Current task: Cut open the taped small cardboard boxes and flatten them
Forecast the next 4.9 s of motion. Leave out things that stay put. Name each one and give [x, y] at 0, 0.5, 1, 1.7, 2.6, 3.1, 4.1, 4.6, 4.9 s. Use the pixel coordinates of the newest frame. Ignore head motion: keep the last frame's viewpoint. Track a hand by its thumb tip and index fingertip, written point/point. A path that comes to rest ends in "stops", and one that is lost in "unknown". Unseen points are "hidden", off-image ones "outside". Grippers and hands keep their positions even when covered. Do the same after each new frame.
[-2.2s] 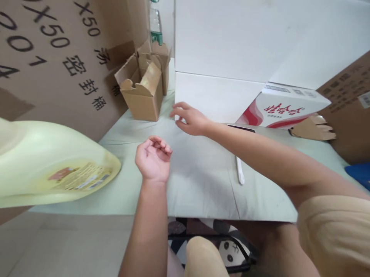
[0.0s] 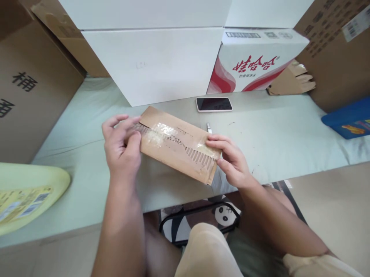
small brown cardboard box: [176, 146] [157, 128] [181, 130] [171, 163] [173, 162] [178, 164] [179, 172] [182, 172] [182, 172]
white utility knife: [209, 129] [209, 129] [209, 129] [209, 129] [212, 141] [221, 133] [212, 171] [201, 165] [201, 165]
left hand: [140, 132]/[137, 123] [111, 135]/[111, 122] [153, 140]/[165, 158] [147, 139]/[137, 126] [146, 142]/[134, 129] [151, 138]/[141, 131] [159, 144]/[153, 136] stops
right hand: [216, 159]/[204, 145] [210, 152]/[201, 139] [215, 167]/[206, 137] [202, 184]/[189, 175] [213, 153]/[211, 147] [225, 142]/[216, 136] [198, 175]/[194, 160] [193, 170]/[184, 155] [194, 170]/[186, 156]

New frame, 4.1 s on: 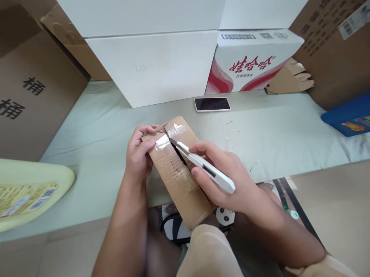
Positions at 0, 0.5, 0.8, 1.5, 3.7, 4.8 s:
small brown cardboard box: [178, 171] [177, 172] [176, 173] [175, 174] [187, 125] [183, 125]
white utility knife: [203, 165] [196, 159] [196, 160] [197, 162] hidden hidden
left hand: [157, 142]/[151, 134] [156, 143]/[151, 135] [156, 144]/[151, 135] [158, 144]/[153, 136] [126, 127]/[141, 131] [128, 131]/[135, 134]
right hand: [192, 169]/[188, 156] [188, 165]/[179, 151] [189, 165]/[182, 152] [190, 166]/[182, 153] [196, 165]/[195, 152] [214, 133]/[210, 134]

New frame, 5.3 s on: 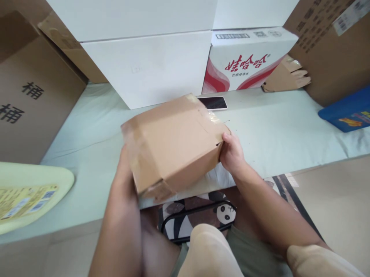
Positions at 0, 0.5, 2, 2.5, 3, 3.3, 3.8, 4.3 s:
small brown cardboard box: [173, 146] [154, 132] [311, 60] [300, 68] [290, 76] stops
small brown cardboard box: hidden hidden hidden hidden hidden [69, 86] [69, 86] [145, 131]
right hand: [220, 132]/[210, 125] [214, 130]/[215, 128] [287, 91]/[290, 83] unknown

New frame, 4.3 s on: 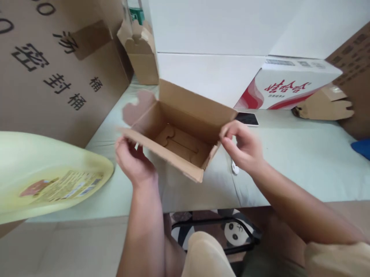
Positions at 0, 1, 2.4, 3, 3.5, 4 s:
small brown cardboard box: [176, 132] [205, 157] [207, 152] [198, 164] [196, 164] hidden
white utility knife: [235, 163] [235, 163] [235, 163] [235, 163] [241, 148] [253, 132]
left hand: [126, 139]/[132, 136] [194, 134]/[200, 127] [204, 159]/[201, 157] [201, 141]/[185, 125] [207, 138]/[191, 128] unknown
right hand: [217, 137]/[226, 144] [268, 174]/[254, 165] [256, 163]/[242, 151] [238, 174]/[229, 160] [234, 152]/[234, 148] [244, 139]/[238, 133]

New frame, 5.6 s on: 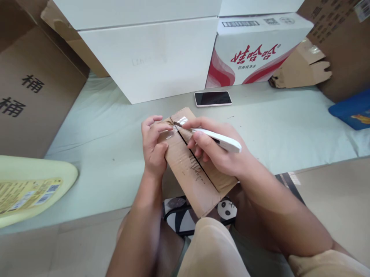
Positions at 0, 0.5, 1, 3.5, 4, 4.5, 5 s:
small brown cardboard box: [194, 164] [194, 164] [194, 163] hidden [157, 160] [178, 128] [183, 117]
white utility knife: [213, 138] [214, 138] [217, 138] [215, 133] [210, 127] stops
right hand: [189, 132]/[181, 132] [190, 131]/[182, 134] [191, 131]/[182, 132] [213, 133]/[209, 122] [209, 139]/[204, 146] [198, 160]/[196, 139] [200, 138]/[208, 125]

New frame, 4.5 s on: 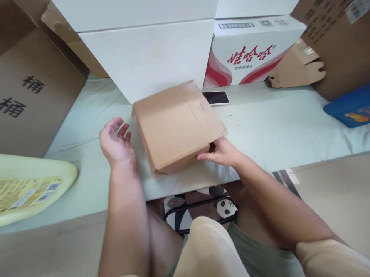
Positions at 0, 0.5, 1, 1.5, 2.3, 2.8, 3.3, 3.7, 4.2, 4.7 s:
small brown cardboard box: [176, 127] [181, 117] [176, 128] [164, 127] [202, 79] [261, 71] [298, 66] stops
left hand: [109, 122]/[124, 120] [146, 123]/[148, 130] unknown
right hand: [196, 158]/[194, 137] [198, 136]/[206, 124] [223, 119]/[211, 112] [216, 120]/[212, 119] [236, 115]/[236, 127] unknown

